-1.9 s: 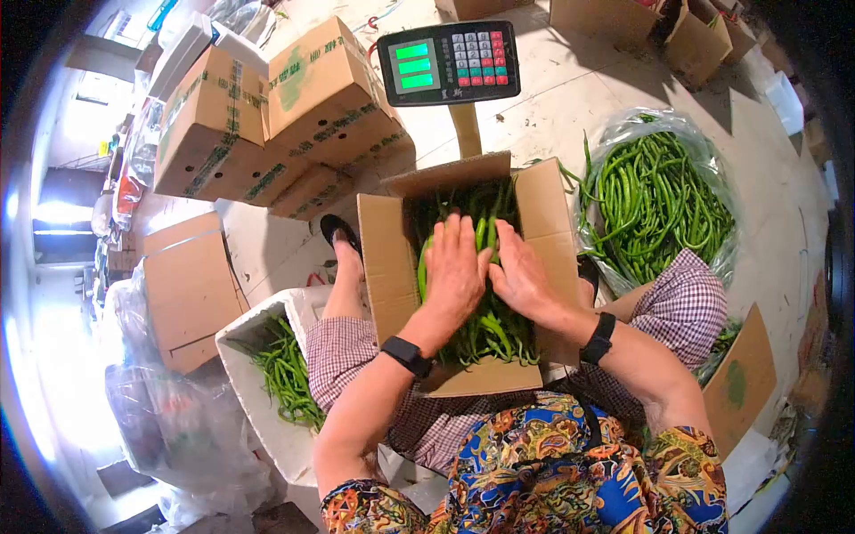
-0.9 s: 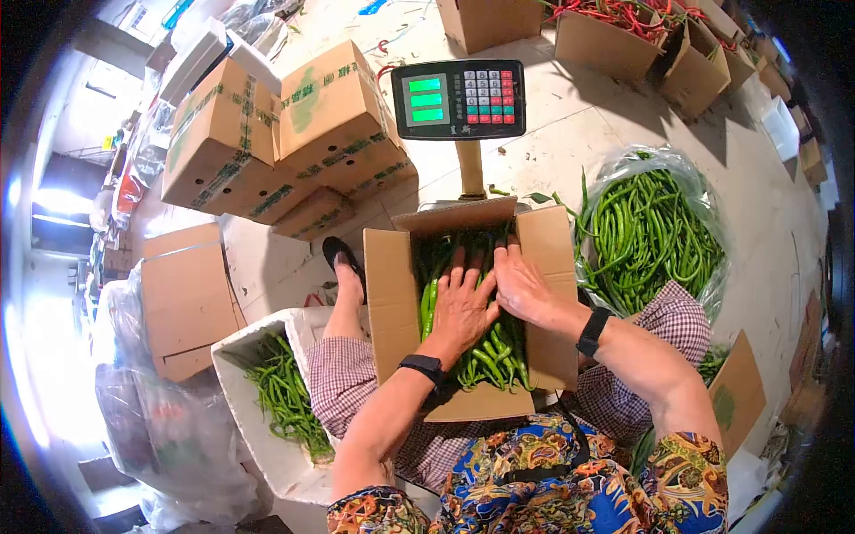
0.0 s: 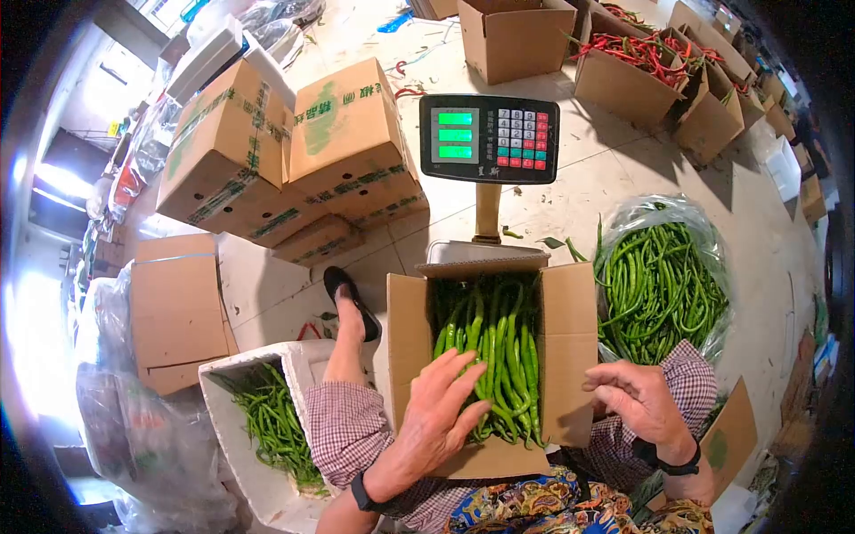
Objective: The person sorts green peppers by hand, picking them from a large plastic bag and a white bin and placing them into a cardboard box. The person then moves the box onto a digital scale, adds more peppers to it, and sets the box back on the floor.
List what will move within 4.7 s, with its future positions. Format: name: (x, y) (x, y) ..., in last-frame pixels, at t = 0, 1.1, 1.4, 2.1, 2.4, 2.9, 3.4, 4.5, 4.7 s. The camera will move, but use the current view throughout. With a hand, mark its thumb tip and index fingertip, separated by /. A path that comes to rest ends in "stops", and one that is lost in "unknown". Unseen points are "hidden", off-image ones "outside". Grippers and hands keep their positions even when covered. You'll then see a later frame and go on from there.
bunch of green peppers: hidden hidden hidden (645, 280) (639, 277) (676, 299) (758, 321) (595, 395) (562, 389)
long curved green pepper: hidden hidden hidden hidden hidden hidden (752, 394) (608, 466) (616, 465)
left hand: (481, 404)/(481, 366) (496, 404)/(496, 382) (521, 399)/(519, 379) (563, 382)/(558, 369) (570, 379)/(567, 367) (576, 399)/(576, 380) (653, 419)/(655, 400) (597, 380)/(604, 363) (555, 367)/(563, 349)
right hand: (598, 398)/(589, 381) (656, 331)/(653, 331) (677, 313)/(676, 313) (633, 270)/(648, 277) (629, 271)/(639, 276) (679, 315)/(682, 309) (764, 358)/(754, 339) (629, 413)/(595, 406) (656, 405)/(617, 400)

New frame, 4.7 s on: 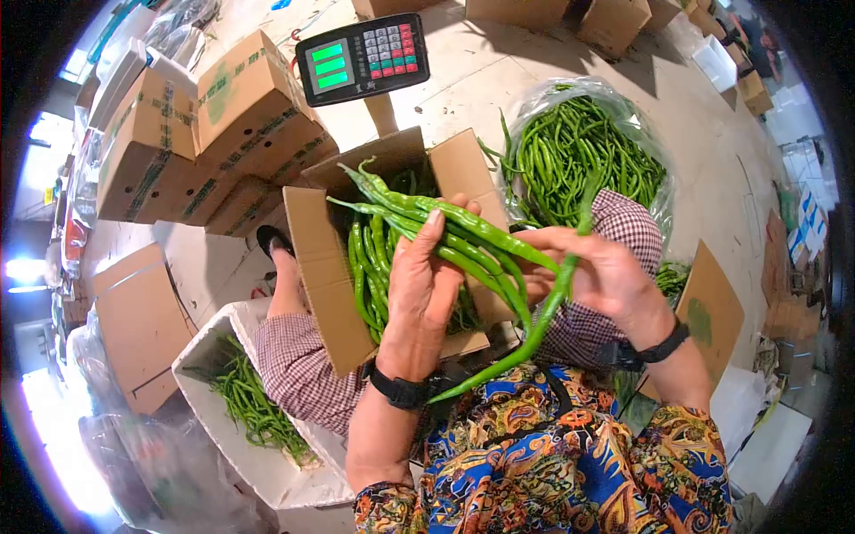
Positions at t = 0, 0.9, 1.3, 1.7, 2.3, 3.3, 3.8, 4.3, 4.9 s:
bunch of green peppers: (454, 240) (436, 256) (445, 258) (471, 239) (511, 204) (507, 240) (494, 224) (472, 235) (448, 243)
single green pepper: hidden hidden hidden hidden hidden hidden (405, 271) (402, 262) (411, 249)
left hand: (434, 214)/(444, 201) (426, 238)/(430, 225) (442, 245)/(449, 232) (479, 233)/(477, 218) (529, 197)/(527, 179) (436, 245)/(408, 225) (386, 247)/(396, 244) (374, 231)/(377, 240) (398, 233)/(392, 250)
right hand: (566, 229)/(519, 236) (530, 291)/(515, 261) (496, 319)/(479, 309) (535, 293)/(530, 275) (558, 237)/(545, 176) (506, 244)/(487, 230) (488, 251)/(477, 242) (471, 264)/(457, 255) (455, 274)/(441, 265)

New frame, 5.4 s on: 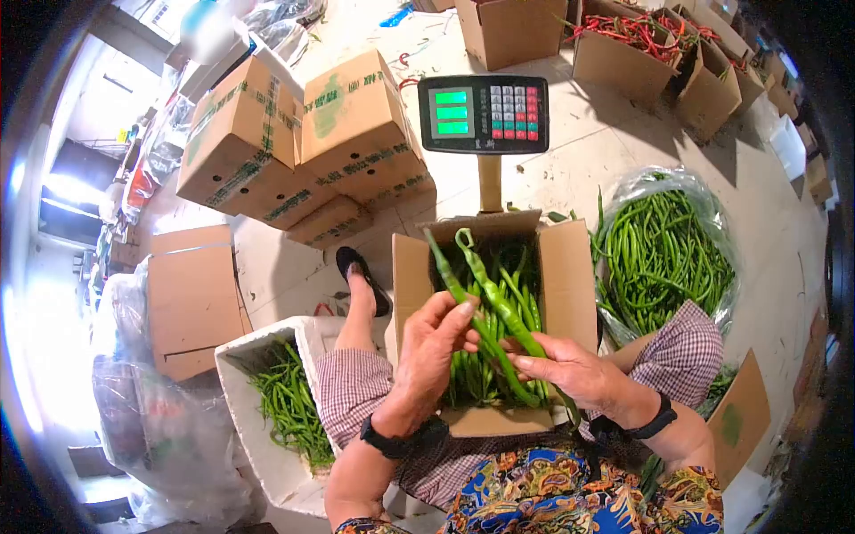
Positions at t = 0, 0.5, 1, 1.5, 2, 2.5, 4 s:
bunch of green peppers: (508, 318) (558, 282) (551, 298) (524, 298) (565, 329) (637, 329) (565, 317)
single green pepper: hidden (451, 314) (454, 329) (468, 327) (496, 315) (505, 336) (505, 336)
left hand: (470, 305)/(477, 307) (444, 298)/(450, 306) (443, 305)/(447, 305) (455, 302)/(461, 299) (480, 277)/(479, 288) (471, 307)/(453, 275) (577, 353)/(570, 343)
right hand: (518, 360)/(499, 343) (555, 311)/(538, 304) (547, 330)/(537, 323) (524, 333)/(520, 313) (551, 352)/(551, 346) (634, 345)/(623, 342) (576, 375)/(576, 338)

